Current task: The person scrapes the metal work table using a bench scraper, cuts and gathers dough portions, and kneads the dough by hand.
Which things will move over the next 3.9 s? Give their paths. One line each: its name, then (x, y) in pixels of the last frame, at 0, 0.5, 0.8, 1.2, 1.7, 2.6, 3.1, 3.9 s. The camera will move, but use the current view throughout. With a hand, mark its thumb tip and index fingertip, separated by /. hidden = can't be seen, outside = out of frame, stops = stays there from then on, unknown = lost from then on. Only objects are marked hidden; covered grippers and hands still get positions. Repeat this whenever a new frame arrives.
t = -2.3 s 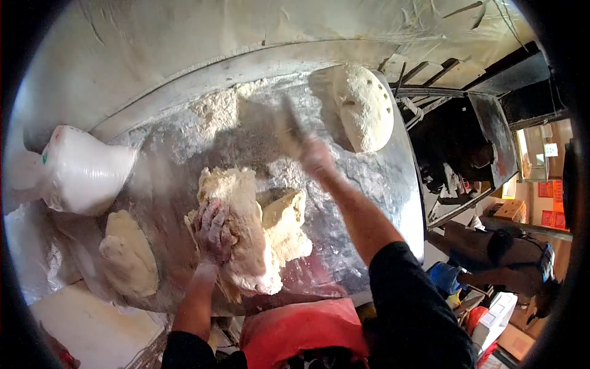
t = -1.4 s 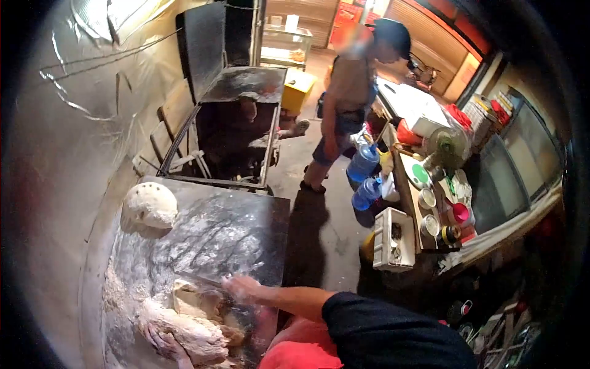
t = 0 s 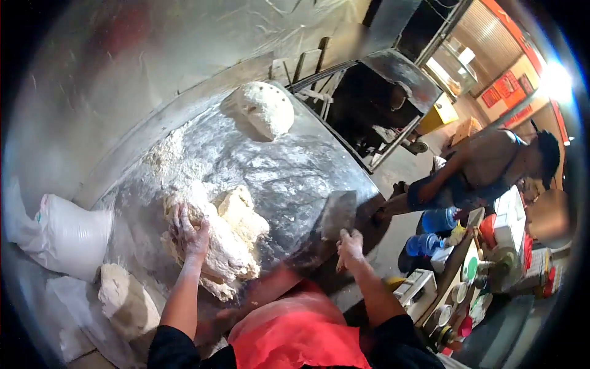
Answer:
metal cleaver with wooden handle: (339, 221) (294, 187) (343, 167) (295, 190) (295, 230) (297, 254) (325, 180) (329, 174)
large rough mass of dough: (217, 240) (216, 228) (217, 220) (216, 222) (217, 239) (222, 240) (221, 237) (224, 233)
right hand: (340, 229)/(341, 230) (304, 199)/(308, 196) (337, 174)/(339, 178) (309, 203)/(311, 197) (304, 244)/(306, 240) (309, 274)/(310, 274) (338, 213)/(335, 199) (275, 258)/(270, 237)

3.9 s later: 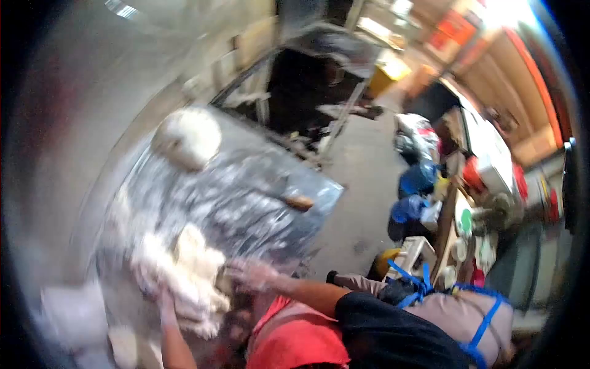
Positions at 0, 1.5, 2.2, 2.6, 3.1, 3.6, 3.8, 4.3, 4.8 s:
large rough mass of dough: (183, 280) (168, 284) (164, 280) (155, 290) (150, 268) (158, 272) (165, 276) (157, 290) (151, 288)
left hand: (162, 277)/(141, 265) (176, 286)/(146, 278) (170, 285)/(151, 276) (165, 279)/(147, 266) (158, 253)/(146, 243) (184, 273)/(171, 261) (198, 275)/(182, 267) (181, 299)/(156, 291) (146, 293)/(130, 288)
right hand: (241, 286)/(229, 267) (183, 261)/(189, 238) (171, 255)/(173, 239) (142, 276)/(134, 250) (139, 260)/(127, 247) (165, 279)/(152, 270) (169, 286)/(156, 275) (171, 285)/(157, 266) (146, 266)/(139, 242)

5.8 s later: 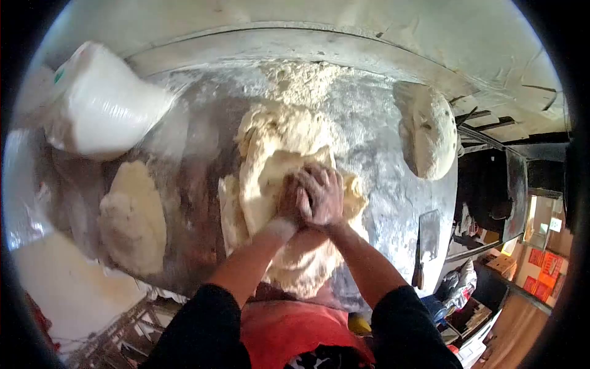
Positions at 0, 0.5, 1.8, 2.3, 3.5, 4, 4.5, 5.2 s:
left hand: (319, 204)/(313, 182) (309, 242)/(303, 221) (333, 247)/(332, 237) (283, 187)/(280, 184) (290, 69)/(285, 61) (273, 181)/(281, 160) (244, 171)/(248, 132) (315, 196)/(312, 177)
right hand: (302, 193)/(301, 171) (283, 239)/(281, 218) (316, 238)/(316, 228) (351, 221)/(354, 209) (294, 59)/(285, 60) (283, 165)/(282, 151) (323, 165)/(319, 151) (299, 169)/(309, 141)

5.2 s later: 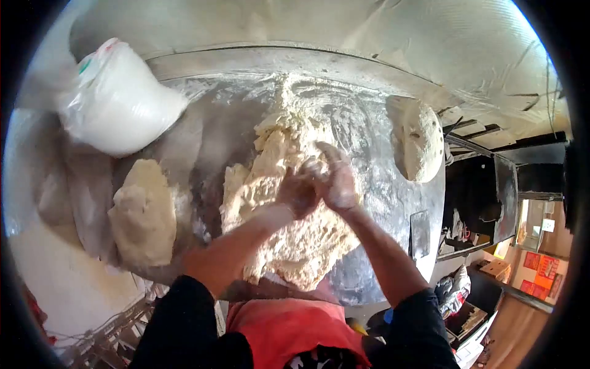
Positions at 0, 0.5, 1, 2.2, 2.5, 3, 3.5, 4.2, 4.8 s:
large rough mass of dough: (290, 203) (291, 192) (291, 193) (290, 190) (291, 192) (288, 201) (289, 193) (290, 192) (291, 212)
left hand: (319, 193)/(316, 177) (320, 185)/(312, 158) (306, 226)/(303, 203) (275, 194)/(270, 183) (272, 237)/(266, 223) (332, 245)/(329, 222) (316, 209)/(316, 189) (288, 122)/(288, 93) (274, 254)/(277, 244)
right hand: (310, 165)/(317, 144) (299, 163)/(302, 143) (290, 203)/(293, 183) (257, 198)/(251, 181) (252, 251)/(246, 233) (319, 235)/(320, 223) (308, 198)/(311, 180) (294, 130)/(304, 97) (308, 250)/(307, 240)

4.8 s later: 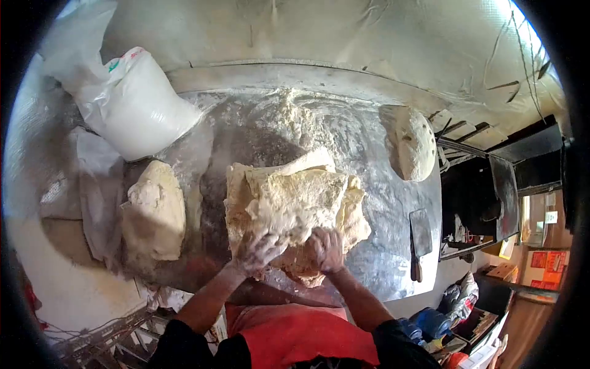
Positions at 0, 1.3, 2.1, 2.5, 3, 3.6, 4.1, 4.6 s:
metal cleaver with wooden handle: (420, 239) (420, 239) (420, 239) (418, 233) (366, 147) (285, 113) (373, 144) (273, 109)
left hand: (280, 248)/(283, 236) (309, 212)/(307, 200) (274, 170)/(283, 154) (321, 158)/(334, 163) (260, 128)/(257, 108) (240, 135)/(230, 118) (282, 141)/(264, 108) (278, 105)/(264, 95)
right hand: (312, 245)/(311, 234) (303, 185)/(305, 167) (403, 242)/(417, 230) (409, 262)/(422, 248) (378, 169)/(377, 164) (307, 109)/(309, 109) (371, 156)/(378, 157) (284, 125)/(287, 124)

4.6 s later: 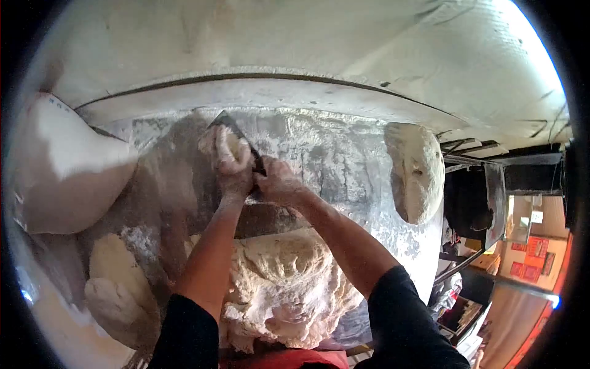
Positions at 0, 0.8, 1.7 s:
metal cleaver with wooden handle: (238, 143) (362, 321) (379, 302)
left hand: (245, 142)/(222, 125) (277, 321)/(276, 305) (267, 302)/(255, 281)
right hand: (256, 175)/(261, 168) (365, 345)/(364, 336) (403, 285)/(409, 278)

